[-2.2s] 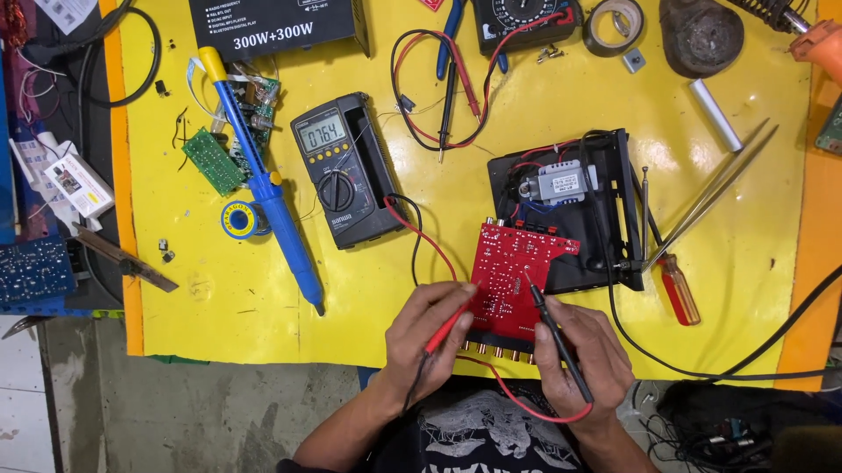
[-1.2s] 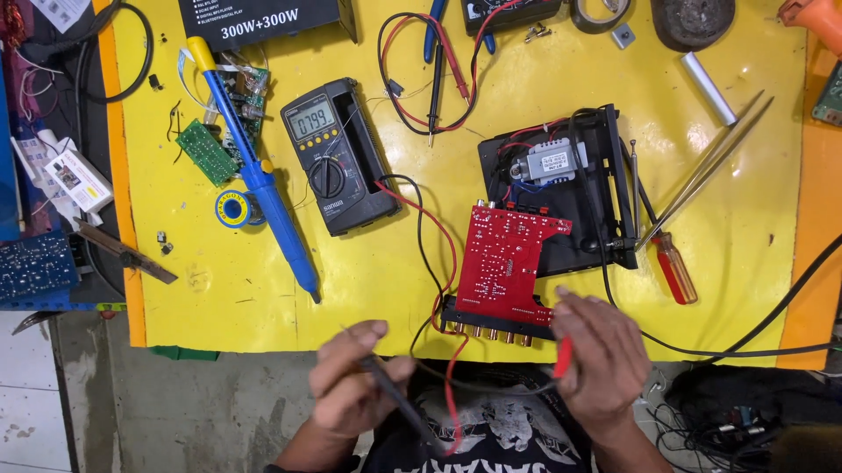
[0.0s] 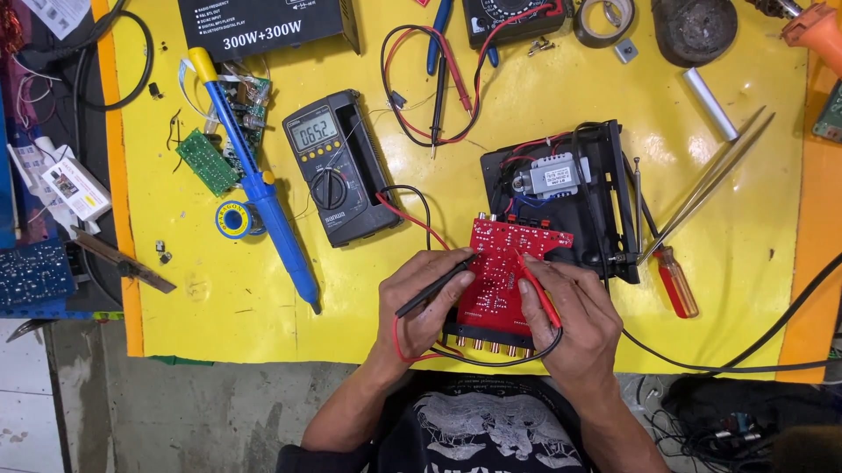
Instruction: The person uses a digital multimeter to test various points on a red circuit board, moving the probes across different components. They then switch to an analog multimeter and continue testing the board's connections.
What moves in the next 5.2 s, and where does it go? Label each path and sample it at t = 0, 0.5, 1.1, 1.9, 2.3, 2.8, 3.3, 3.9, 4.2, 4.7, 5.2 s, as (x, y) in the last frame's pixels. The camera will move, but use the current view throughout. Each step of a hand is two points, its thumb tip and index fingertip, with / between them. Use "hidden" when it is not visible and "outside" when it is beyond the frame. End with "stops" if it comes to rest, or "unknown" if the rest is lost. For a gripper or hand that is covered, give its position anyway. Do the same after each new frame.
black multimeter probe: (434, 286) (419, 278) (421, 284) (425, 283) (426, 283) (424, 285) (424, 284) (424, 285) (423, 285) (427, 290) (434, 292)
red multimeter probe: (539, 292) (534, 292) (530, 295) (528, 294) stops
left hand: (471, 279)/(470, 256) (450, 269)/(450, 248) (451, 278)/(454, 254) (455, 275)/(458, 254) (454, 276)/(458, 255) (454, 276)/(457, 256) (454, 275)/(456, 256) (454, 276)/(457, 256) (455, 276)/(458, 255) (460, 278)/(461, 257) (467, 279)/(465, 258)
right hand: (523, 283)/(529, 259) (520, 285)/(523, 258) (515, 285)/(517, 259) (514, 288)/(514, 260) (511, 288)/(510, 261) stops

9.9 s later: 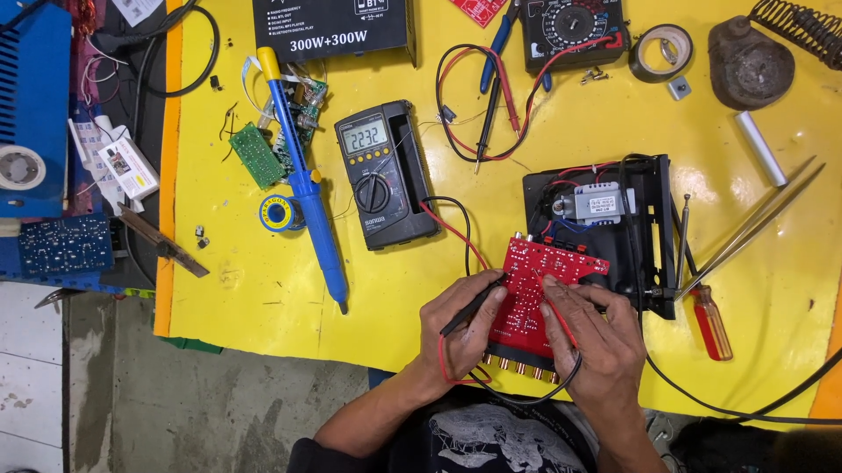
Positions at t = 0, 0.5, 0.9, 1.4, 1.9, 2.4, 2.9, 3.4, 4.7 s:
black multimeter probe: (470, 309) (472, 309) (472, 309) (472, 310) (472, 310) (472, 310) (472, 309) (472, 309) (455, 288)
left hand: (503, 297)/(499, 275) (503, 296)/(502, 275) (503, 296)/(502, 275) (503, 296)/(503, 275) (504, 296)/(503, 275) (503, 296)/(503, 275) (504, 296)/(503, 275) (504, 293)/(504, 272) (496, 281)/(507, 271)

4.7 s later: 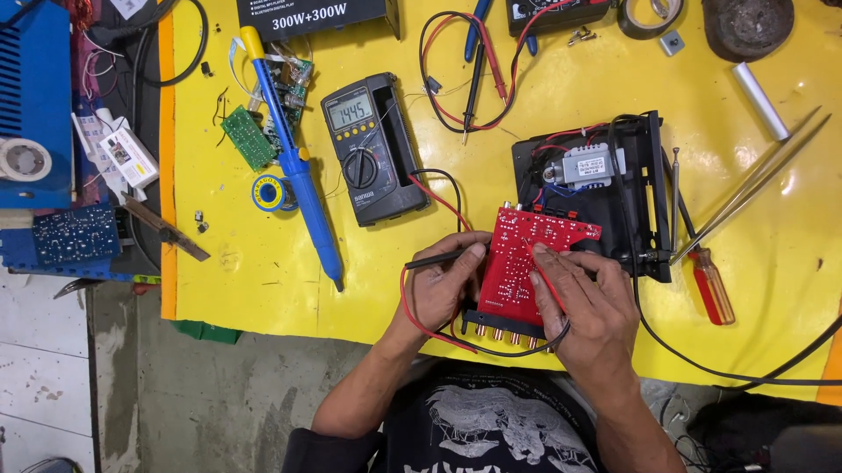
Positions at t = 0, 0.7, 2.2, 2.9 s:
black multimeter probe: (441, 259) (460, 257) stops
left hand: (480, 249)/(493, 240) (500, 252)/(500, 239) stops
right hand: (536, 275)/(540, 248) (534, 275)/(536, 249) (620, 406)/(627, 396) (722, 414)/(697, 409)

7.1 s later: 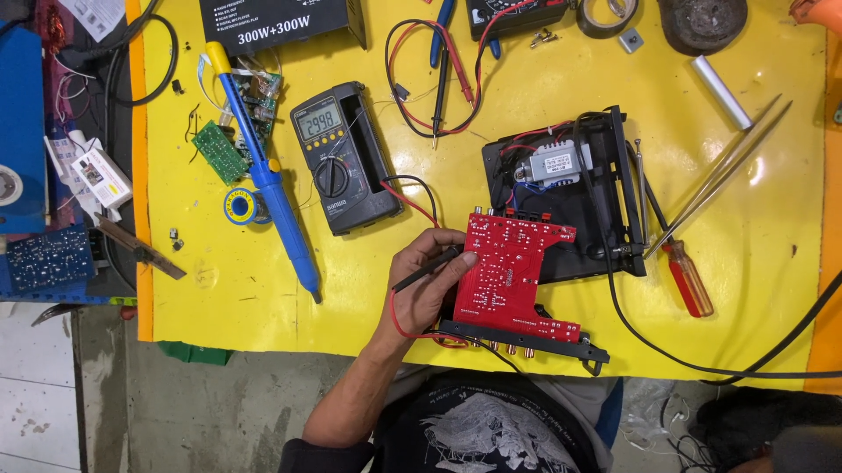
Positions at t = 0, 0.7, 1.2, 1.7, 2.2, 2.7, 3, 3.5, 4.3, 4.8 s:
black power plug with cord: hidden (786, 250) (754, 255) stops
left hand: (480, 257)/(475, 239) (477, 260)/(470, 243) (470, 260)/(465, 243) (467, 259)/(464, 244) (480, 254)/(474, 243) (496, 255)/(505, 218) (496, 257)/(503, 218) (497, 252)/(502, 219) (496, 252)/(501, 219) (498, 246)/(502, 213)

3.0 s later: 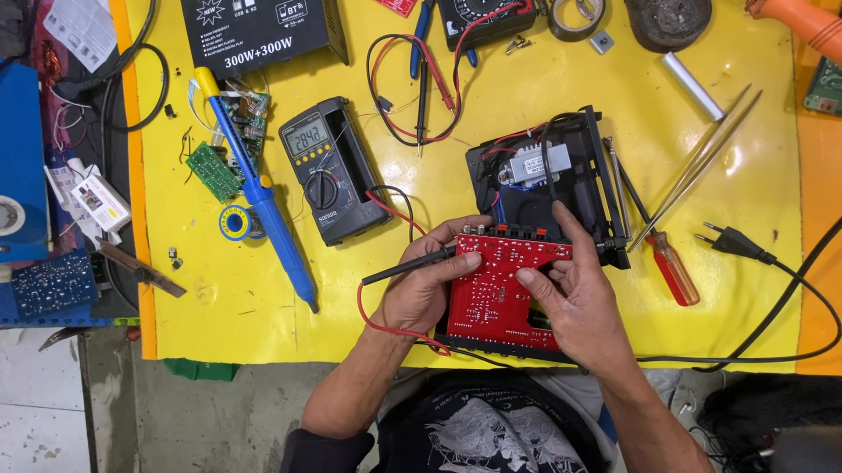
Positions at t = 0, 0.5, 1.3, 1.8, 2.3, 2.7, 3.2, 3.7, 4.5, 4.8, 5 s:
red circuit board: (500, 289) (497, 288) (496, 289) (493, 286) (495, 283) (493, 280) (494, 271) stops
black multimeter probe: (407, 267) (408, 268) (408, 269) (409, 264) (413, 265) (416, 257) (418, 242) (368, 315) (315, 225) (314, 213) (306, 227)
left hand: (480, 259)/(487, 222) (482, 255)/(486, 222) (480, 255)/(485, 222) (482, 249)/(485, 217) (480, 248)/(485, 218) (476, 248)/(481, 218) (464, 219)/(479, 202) (392, 271)/(396, 218) (317, 195)/(304, 196) (306, 176)/(306, 192) (315, 197)/(295, 198)
right hand: (525, 270)/(554, 207) (515, 279)/(546, 218) (515, 279)/(545, 219) (494, 292)/(561, 207) (497, 301)/(559, 206) (505, 295)/(555, 205) (510, 274)/(540, 206) (522, 372)/(526, 367) (397, 432)/(408, 421) (394, 423)/(407, 414) (406, 407)/(413, 394)

